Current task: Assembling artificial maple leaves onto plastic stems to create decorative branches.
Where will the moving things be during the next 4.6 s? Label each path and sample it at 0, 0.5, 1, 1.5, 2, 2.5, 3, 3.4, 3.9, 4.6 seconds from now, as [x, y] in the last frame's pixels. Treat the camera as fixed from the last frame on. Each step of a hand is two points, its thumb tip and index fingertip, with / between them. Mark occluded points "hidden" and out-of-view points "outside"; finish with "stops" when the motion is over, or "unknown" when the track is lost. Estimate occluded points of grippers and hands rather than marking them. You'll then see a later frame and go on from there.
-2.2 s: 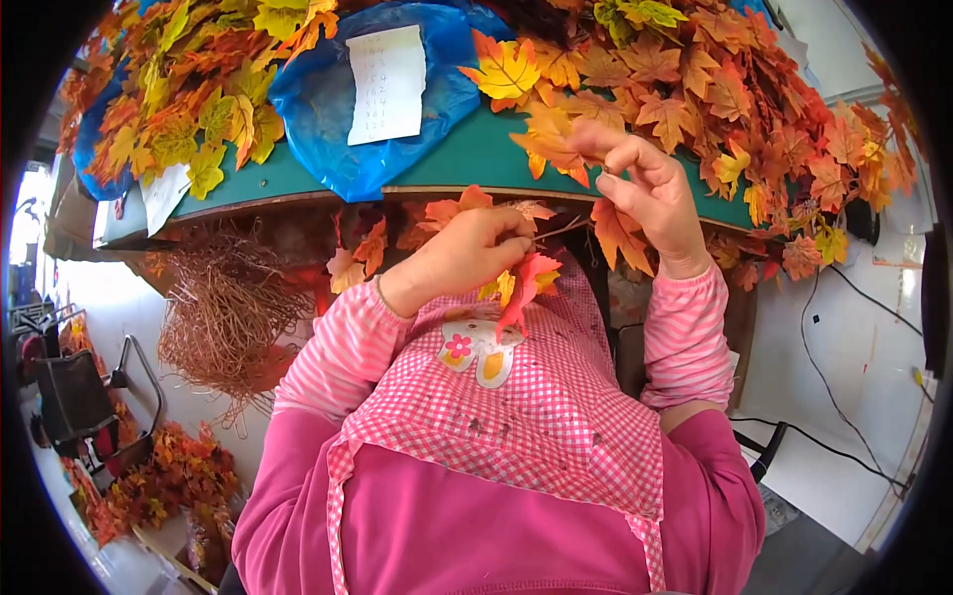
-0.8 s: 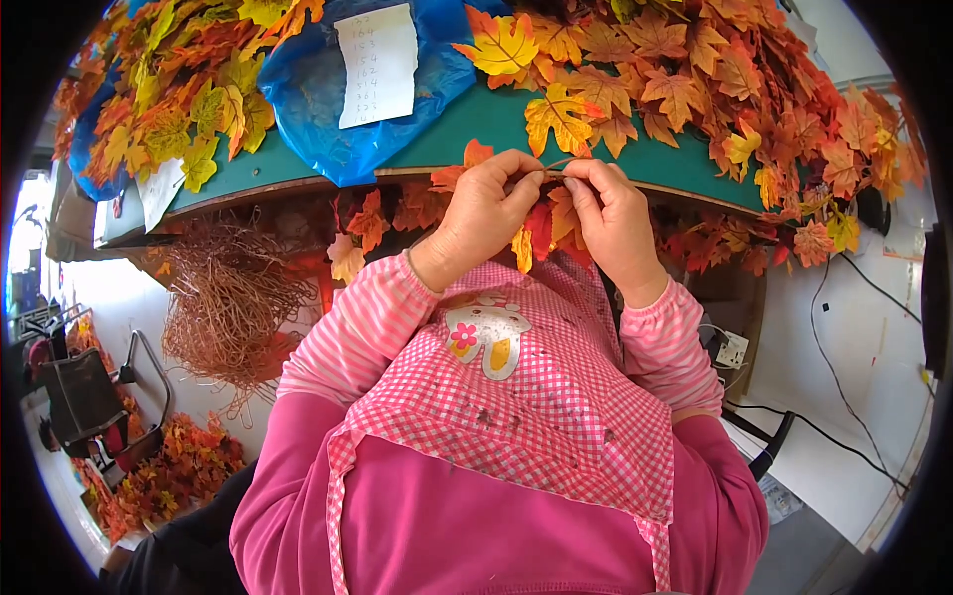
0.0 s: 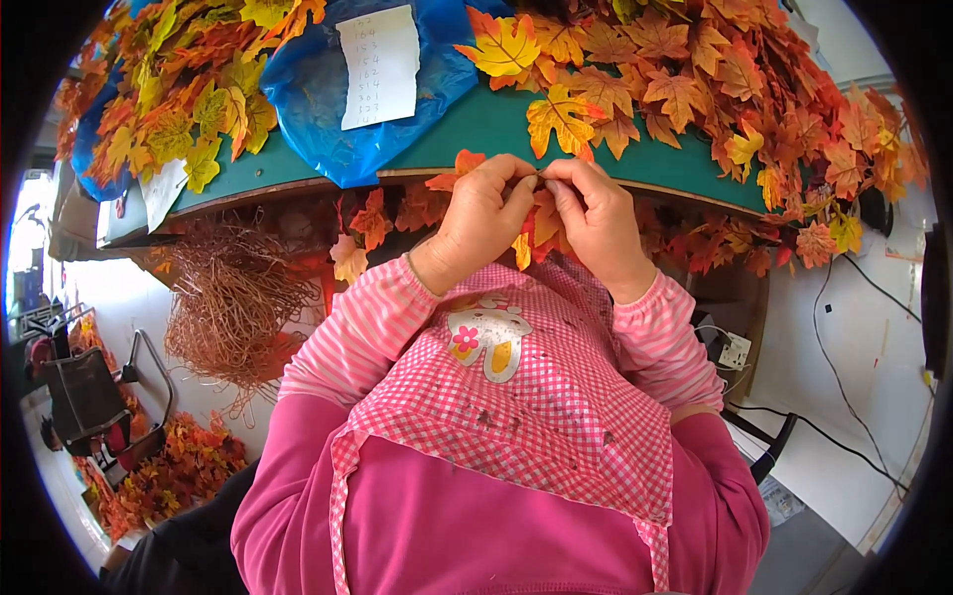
brown plastic branch with maple leaves: [518, 208] [517, 209] [513, 211] [497, 214] [513, 216] [503, 212] [503, 211] [505, 221] [508, 208] [512, 210]
orange maple leaf sprig: [549, 220] [562, 238] [535, 247] [530, 225] [546, 219] [535, 222] [535, 223] [536, 216] [538, 196] [543, 198]
yellow-green maple leaf sprig: hidden hidden hidden outside [612, 18] [599, 50] [578, 55] [633, 39] [573, 174] [550, 155]
left hand: [534, 185]/[533, 180] [531, 191]/[522, 173] [528, 180]/[530, 168] [522, 181]/[522, 175] [525, 175]/[525, 168] [521, 178]/[520, 170] [522, 179]/[521, 171] [524, 173]/[522, 164] [521, 161]/[517, 154] [521, 165]/[518, 161]
right hand: [557, 185]/[554, 172] [572, 185]/[570, 174] [545, 190]/[547, 157] outside/[683, 0] [624, 33]/[621, 14] [620, 31]/[627, 23] [588, 44]/[593, 23] [630, 16]/[625, 7] [560, 140]/[552, 135] [557, 145]/[547, 137]

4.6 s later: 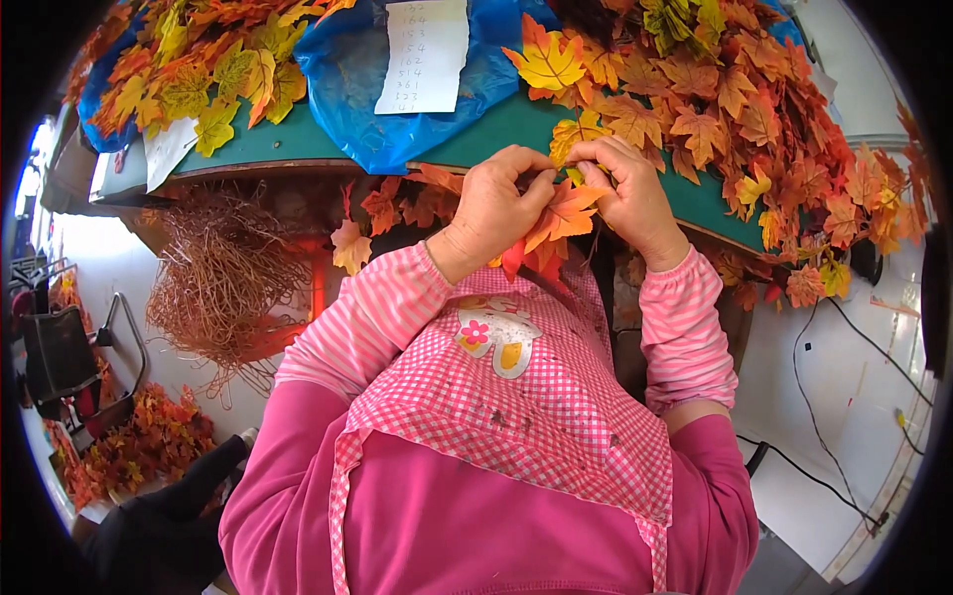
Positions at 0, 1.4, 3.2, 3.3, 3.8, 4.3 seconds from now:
brown plastic branch with maple leaves: [533, 220] [562, 232] [542, 230] [545, 226] [544, 226] [565, 235]
orange maple leaf sprig: [564, 213] [606, 205] hidden hidden hidden hidden
yellow-green maple leaf sprig: [576, 173] [578, 129] [469, 185] [470, 184] [471, 183] [481, 166]
salmon-orange maple leaf sprig: hidden hidden hidden hidden [786, 151] [662, 251]
left hand: [548, 178]/[545, 173] [550, 196]/[576, 181] [574, 192]/[578, 194] [573, 185]/[577, 191] [568, 184]/[573, 195] [587, 205]/[605, 198]
right hand: [587, 165]/[578, 155] [654, 171]/[647, 172] [687, 158]/[685, 160] [741, 150]/[747, 152] [809, 150]/[806, 150] [638, 192]/[634, 179]

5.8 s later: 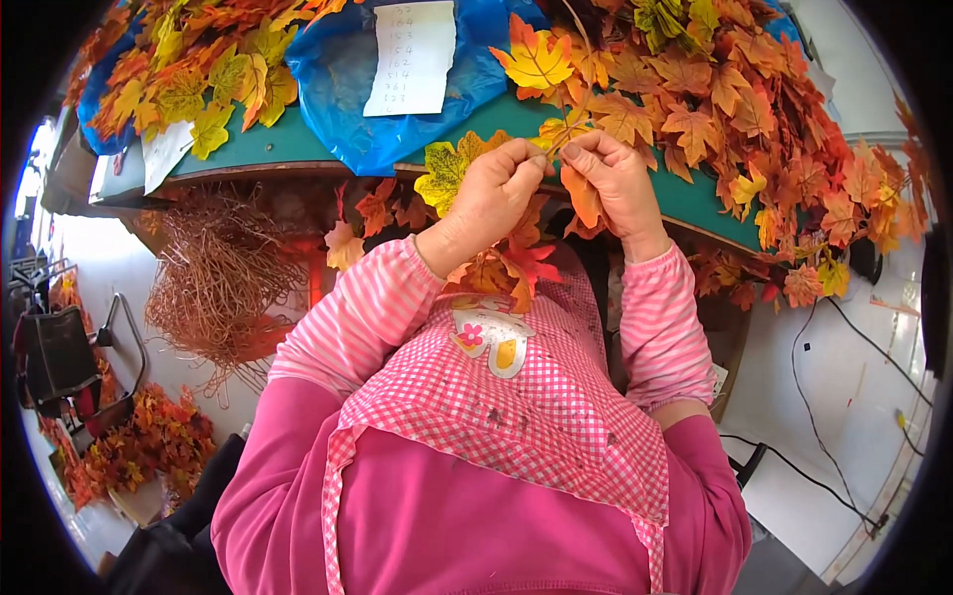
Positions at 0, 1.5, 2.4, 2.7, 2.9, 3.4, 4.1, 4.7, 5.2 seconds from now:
brown plastic branch with maple leaves: [515, 223] [519, 229] [521, 240] [522, 238] [524, 240] [524, 231] [510, 220] stops
yellow-green maple leaf sprig: [447, 174] [449, 182] [427, 207] [431, 209] [429, 209] [437, 207] [429, 195] stops
salmon-orange maple leaf sprig: [581, 193] [577, 217] [563, 257] [577, 252] [576, 266] [579, 256] [562, 221] stops
tan-orange maple leaf sprig: hidden hidden hidden [647, 76] [696, 62] [591, 74] hidden hidden hidden
left hand: [541, 161]/[544, 175] [544, 178]/[541, 182] [546, 198]/[546, 194] [556, 202]/[556, 196] [564, 223]/[570, 213] [558, 216]/[564, 213] [535, 181]/[541, 178] stops
right hand: [571, 148]/[567, 148] [556, 174]/[551, 175] [590, 182]/[590, 175] [653, 125]/[646, 93] [708, 81]/[698, 83] [600, 119]/[607, 92] outside outside [517, 10]/outside

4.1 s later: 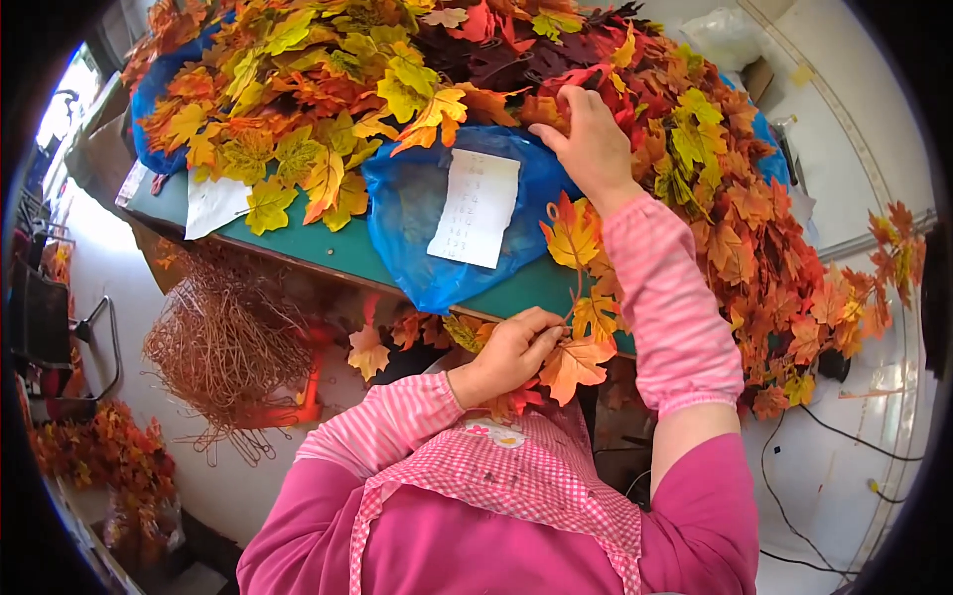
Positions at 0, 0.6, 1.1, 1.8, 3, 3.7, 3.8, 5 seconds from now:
orange maple leaf sprig with pale underside: [542, 112] [534, 112] [538, 138] [579, 296] [582, 348] [583, 351] stops
right hand: [551, 123]/[565, 103] [606, 144]/[599, 126] [565, 175]/[569, 162] [595, 317]/[592, 306] [594, 327]/[592, 321] [597, 328]/[597, 322] [598, 328]/[598, 322] [584, 325]/[584, 318]

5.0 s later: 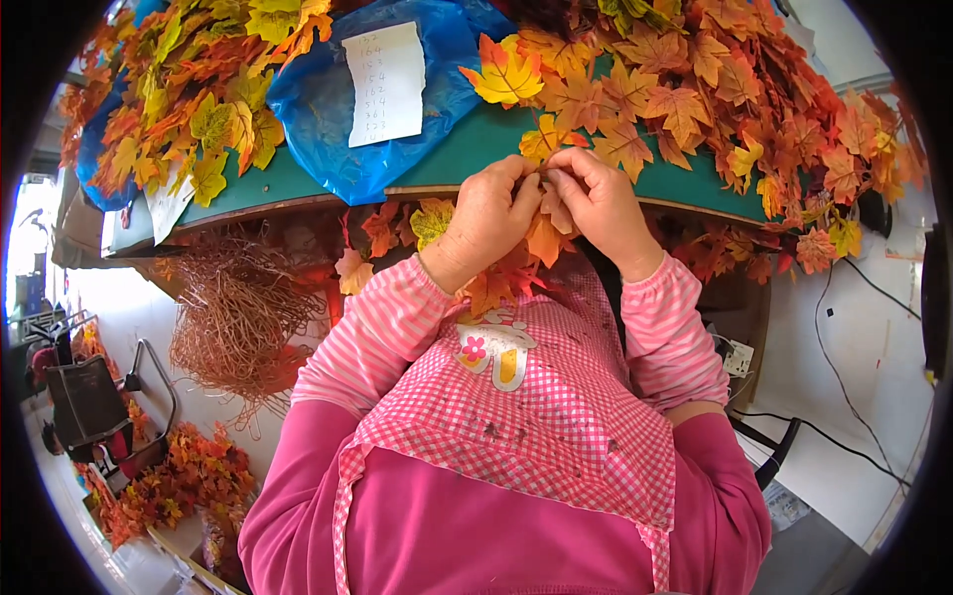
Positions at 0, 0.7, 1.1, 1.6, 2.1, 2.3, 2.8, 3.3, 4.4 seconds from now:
brown plastic branch with maple leaves: [521, 235] [573, 266] [540, 233] [534, 228] [516, 222] [519, 220] [516, 223] [523, 215] [536, 160]
yellow-green maple leaf sprig: [432, 222] [493, 291] [488, 289] [482, 303] [463, 299] [460, 301] [455, 302] hidden hidden
orange maple leaf sprig with pale underside: [555, 205] [591, 282] [562, 228] [557, 196] [533, 168] [517, 158] [512, 156] hidden hidden
red-orange maple leaf sprig: hidden hidden [772, 107] [799, 100] [622, 206] [567, 203] [569, 208] [530, 237] hidden
left hand: [534, 179]/[531, 178] [594, 241]/[593, 251] [554, 191]/[559, 196] [555, 193]/[553, 191] [522, 165]/[517, 157] [522, 170]/[519, 157] [524, 174]/[524, 159] [503, 216]/[499, 209] [386, 279]/[362, 257]
right hand: [556, 171]/[554, 164] [624, 230]/[609, 229] [743, 109]/[754, 107] [824, 97]/[815, 90] [618, 148]/[616, 142] [565, 158]/[560, 153] [559, 169]/[552, 158] [516, 179]/[497, 163] [615, 257]/[598, 221]

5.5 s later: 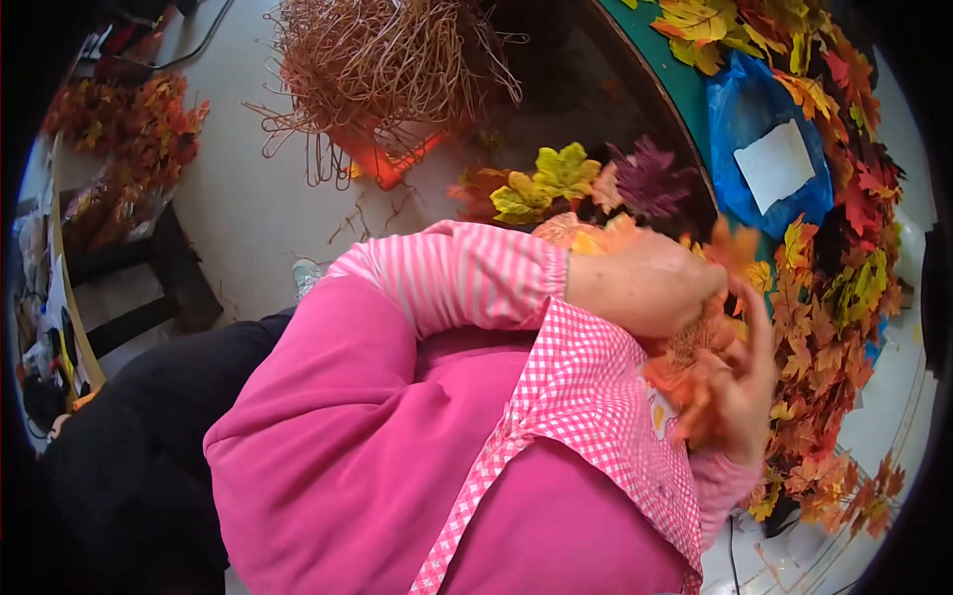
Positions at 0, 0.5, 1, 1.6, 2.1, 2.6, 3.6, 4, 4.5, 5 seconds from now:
brown plastic branch with maple leaves: [655, 275] [685, 312] [694, 326] [615, 210] [578, 187] [615, 204] [632, 173] [643, 189] [614, 200] [715, 308]
left hand: [685, 310]/[688, 290] [493, 195]/[480, 203] [536, 152]/[541, 171] [584, 215]/[569, 201] [552, 205]/[540, 193] [588, 218]/[588, 221] [581, 220]/[585, 205] [579, 222]/[587, 206] [578, 238]/[588, 230] [615, 310]/[657, 278]
right hand: [712, 355]/[742, 295] [771, 421]/[773, 398] [765, 455]/[767, 437] [663, 304]/[662, 295] [634, 246]/[632, 239] [652, 265]/[650, 258] [599, 223]/[599, 220] [609, 258]/[608, 260] [671, 277]/[667, 269] [742, 347]/[748, 325]

